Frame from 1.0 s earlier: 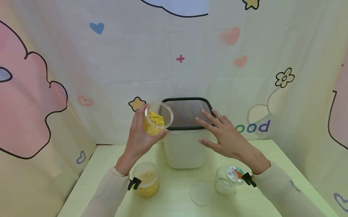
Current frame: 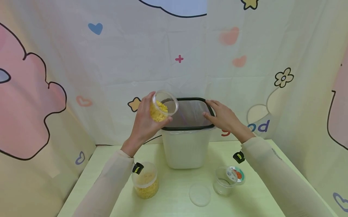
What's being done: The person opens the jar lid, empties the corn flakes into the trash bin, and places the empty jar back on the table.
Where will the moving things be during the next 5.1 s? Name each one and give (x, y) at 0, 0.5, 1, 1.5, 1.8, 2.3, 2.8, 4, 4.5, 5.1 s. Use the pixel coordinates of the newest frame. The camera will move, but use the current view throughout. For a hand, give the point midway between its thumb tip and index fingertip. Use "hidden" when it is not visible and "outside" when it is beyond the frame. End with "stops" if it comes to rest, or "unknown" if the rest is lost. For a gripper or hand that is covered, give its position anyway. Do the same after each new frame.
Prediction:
clear plastic jar: (163, 107) (164, 101) (167, 98) (171, 97) (172, 98) (172, 98) stops
left hand: (165, 106) (167, 101) (170, 98) (174, 98) (175, 98) (175, 99) (176, 101) (175, 101) (176, 102) (177, 102)

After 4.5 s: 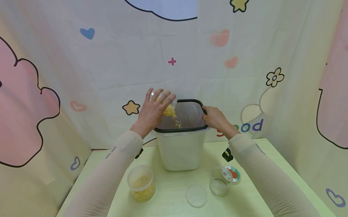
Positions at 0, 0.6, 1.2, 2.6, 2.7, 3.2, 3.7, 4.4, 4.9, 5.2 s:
clear plastic jar: (165, 103) (166, 103) (168, 103) (169, 103) (169, 103) (170, 104) (170, 104) (171, 105) stops
left hand: (170, 104) (171, 104) (172, 105) (173, 107) (173, 108) (174, 108) (175, 109) stops

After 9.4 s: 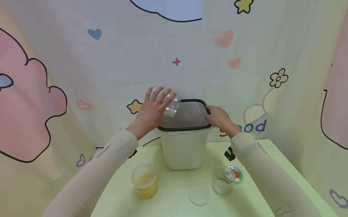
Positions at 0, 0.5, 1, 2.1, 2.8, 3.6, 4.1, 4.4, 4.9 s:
clear plastic jar: (167, 102) (165, 105) (164, 110) (162, 125) (167, 140) (171, 154) (173, 162) (174, 168) (175, 176)
left hand: (169, 104) (164, 103) (163, 109) (162, 124) (167, 137) (172, 152) (173, 158) (174, 164) (175, 172)
right hand: (206, 110) (205, 110) (205, 110) (199, 105) (198, 119) (196, 145) (196, 157) (195, 162) (195, 169)

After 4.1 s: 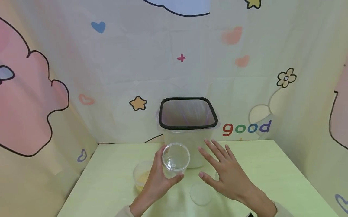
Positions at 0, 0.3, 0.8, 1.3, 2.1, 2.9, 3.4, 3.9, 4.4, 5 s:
clear plastic jar: (176, 161) (176, 167) (177, 175) (178, 181) (179, 185) stops
left hand: (176, 157) (176, 163) (177, 171) (178, 176) (179, 180) (182, 174) (184, 172) (184, 174) (172, 171) (150, 167)
right hand: (199, 157) (198, 162) (197, 168) (197, 172) (196, 175) (198, 174) (199, 174) (197, 176) stops

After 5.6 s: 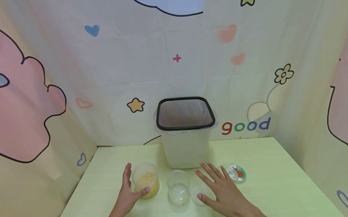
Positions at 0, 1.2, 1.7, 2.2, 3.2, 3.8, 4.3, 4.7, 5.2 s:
lidded clear jar of corn flakes: (146, 180) (146, 181) (147, 181) (147, 175) (157, 165) (176, 162) (182, 161) (184, 163) (183, 165)
left hand: (142, 170) (148, 174) (149, 174) (150, 170) (161, 160) (178, 157) (185, 155) (190, 157) (190, 159)

